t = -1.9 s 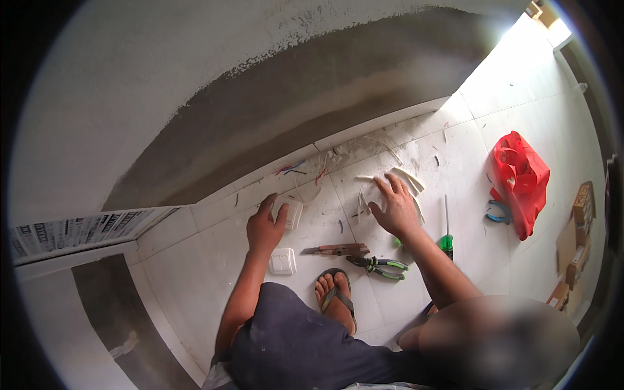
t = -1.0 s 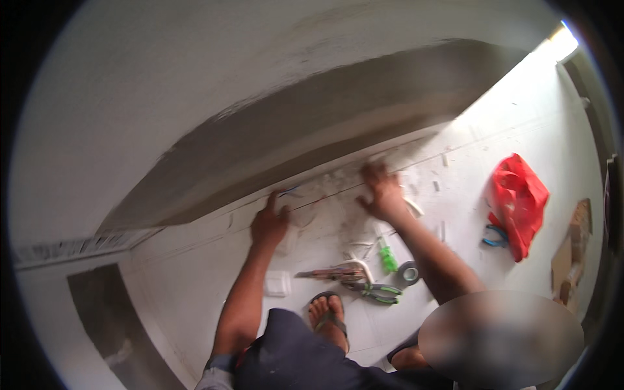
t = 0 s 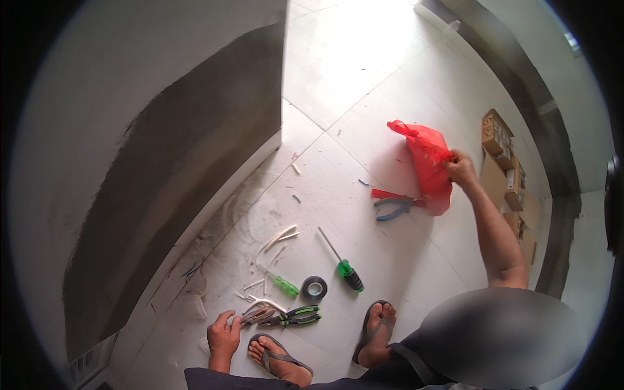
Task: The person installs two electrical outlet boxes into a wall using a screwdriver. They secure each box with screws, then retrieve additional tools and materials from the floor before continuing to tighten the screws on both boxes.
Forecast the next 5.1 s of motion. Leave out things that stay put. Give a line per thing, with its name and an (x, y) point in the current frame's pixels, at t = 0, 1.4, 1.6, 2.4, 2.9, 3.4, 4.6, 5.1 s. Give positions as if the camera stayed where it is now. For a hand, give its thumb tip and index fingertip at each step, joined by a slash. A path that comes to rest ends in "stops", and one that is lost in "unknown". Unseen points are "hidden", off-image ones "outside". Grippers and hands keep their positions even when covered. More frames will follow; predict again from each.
red plastic bag: (429, 164) (450, 210) stops
small translucent green screwdriver: (281, 283) (281, 283) (274, 285) (218, 296) hidden hidden hidden hidden
left hand: (238, 318)/(234, 313) (242, 301)/(253, 294) (232, 288)/(256, 290) (173, 285)/(177, 247) unknown
right hand: (443, 159)/(443, 158) (319, 235)/(319, 229) (263, 301)/(261, 297) (211, 301)/(196, 286) unknown

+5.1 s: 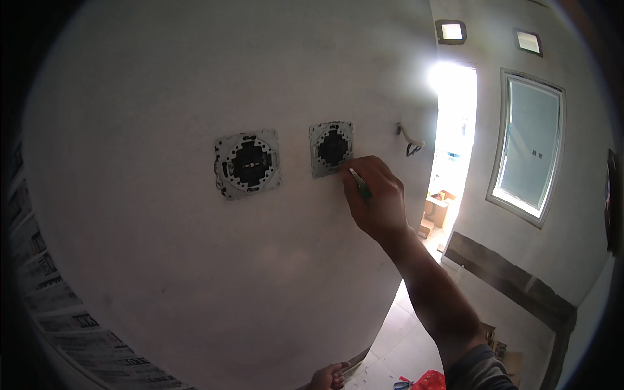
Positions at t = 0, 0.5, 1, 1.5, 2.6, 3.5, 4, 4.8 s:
small translucent green screwdriver: (360, 183) (343, 178) (337, 171) (385, 201) (385, 191) (385, 188) (388, 183) (374, 184)
left hand: (341, 362)/(349, 362) (339, 364)/(346, 364) (345, 346)/(353, 346) (366, 195)/(379, 184) (355, 177)/(358, 163) (357, 175)/(372, 168) (352, 170)/(370, 166) (354, 172)/(362, 150)
right hand: (347, 174)/(345, 167) (337, 184)/(345, 171) (340, 180)/(351, 171) (396, 223)/(392, 206) (396, 204)/(395, 192) (388, 205)/(392, 189) (402, 198)/(396, 185) (372, 196)/(382, 185)

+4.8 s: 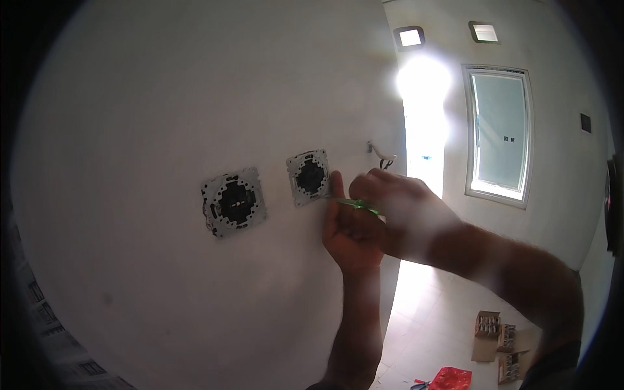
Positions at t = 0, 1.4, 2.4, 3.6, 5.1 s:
small translucent green screwdriver: (355, 204) (358, 199) (364, 207) (350, 202) (410, 329)
left hand: (333, 195)/(339, 172) (338, 192)/(339, 170) (338, 192)/(340, 170) (357, 266)/(368, 251) (398, 350)/(399, 347)
right hand: (355, 216)/(363, 204) (356, 201)/(365, 201) (362, 215)/(364, 208) (355, 213)/(362, 205) (405, 339)/(406, 336)

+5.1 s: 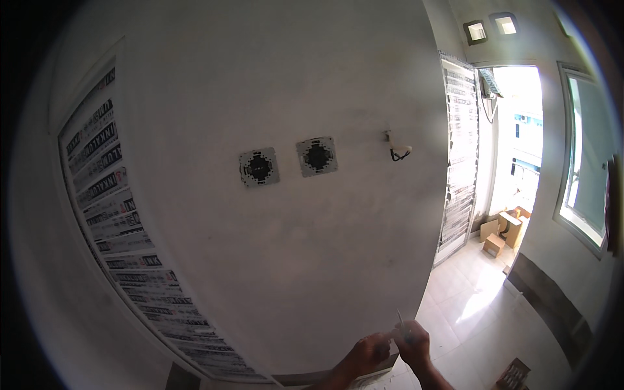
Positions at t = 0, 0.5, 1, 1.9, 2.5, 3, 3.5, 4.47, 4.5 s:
small translucent green screwdriver: (403, 327) (385, 291) (344, 137) (331, 145) (335, 142) (335, 139) (364, 151) stops
left hand: (386, 342)/(390, 341) (375, 283)/(378, 280) (355, 274)/(364, 276) (343, 281)/(349, 284) (348, 288)/(355, 291) (346, 285)/(355, 288) (334, 166)/(349, 159) (336, 150)/(346, 145) (336, 149)/(344, 143)
right hand: (393, 333)/(396, 331) (374, 283)/(378, 277) (337, 141)/(340, 138) (334, 151)/(333, 142) (332, 146)/(334, 141) (330, 144)/(337, 141) (362, 164)/(364, 147) (361, 169)/(368, 157) (361, 164)/(369, 154)

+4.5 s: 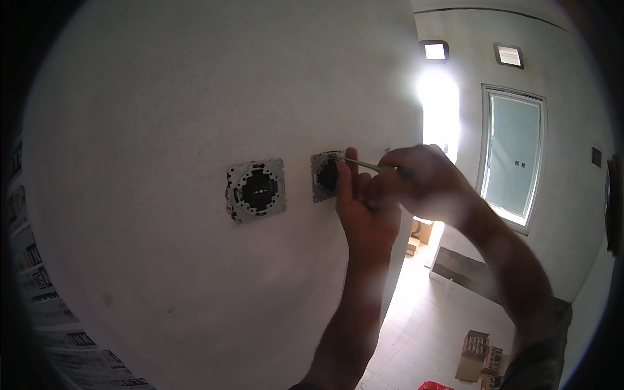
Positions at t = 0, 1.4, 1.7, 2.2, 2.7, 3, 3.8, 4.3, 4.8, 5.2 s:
small translucent green screwdriver: (379, 168) (386, 161) (373, 153) (377, 158) (379, 158) (376, 156) (370, 155) (379, 152) (377, 182) (375, 186)
left hand: (340, 162)/(352, 155) (350, 154)/(363, 145) (345, 152)/(359, 144) (351, 149)/(365, 142) (340, 149)/(355, 142) (348, 152)/(365, 144) (348, 151)/(366, 145) (347, 146)/(362, 151) (362, 173)/(376, 167) (355, 177)/(363, 173)
right hand: (386, 181)/(386, 169) (391, 177)/(383, 154) (388, 170)/(384, 155) (388, 170)/(393, 162) (385, 166)/(383, 151) (379, 171)/(382, 157) (373, 169)/(374, 159) (376, 161)/(384, 162) (381, 202)/(389, 189) (373, 192)/(384, 202)

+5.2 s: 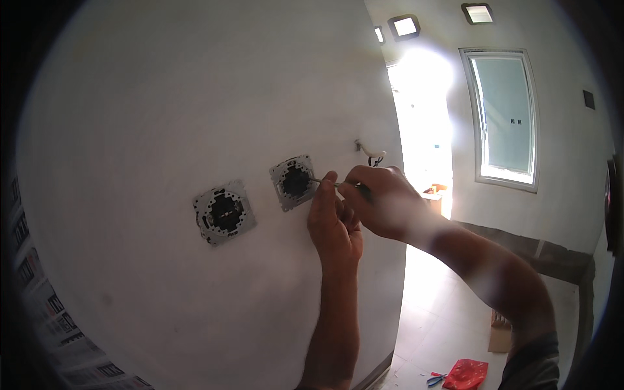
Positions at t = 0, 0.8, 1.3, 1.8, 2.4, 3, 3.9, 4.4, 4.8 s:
small translucent green screwdriver: (345, 185) (331, 189) (329, 183) (328, 177) (331, 182) (333, 199) (317, 190) (318, 187) (314, 186)
left hand: (323, 181)/(334, 173) (311, 189)/(318, 178) (306, 182)/(323, 176) (305, 179)/(319, 168) (310, 177)/(327, 167) (304, 190)/(322, 182) (286, 189)/(305, 179) (292, 187)/(304, 175) (289, 188)/(303, 174)
right hand: (340, 193)/(358, 199) (336, 194)/(350, 202) (329, 199)/(344, 201) (337, 188)/(345, 185) (334, 200)/(339, 186) (338, 214)/(334, 191) (317, 209)/(324, 203) (320, 204)/(334, 201) (320, 199)/(324, 197)

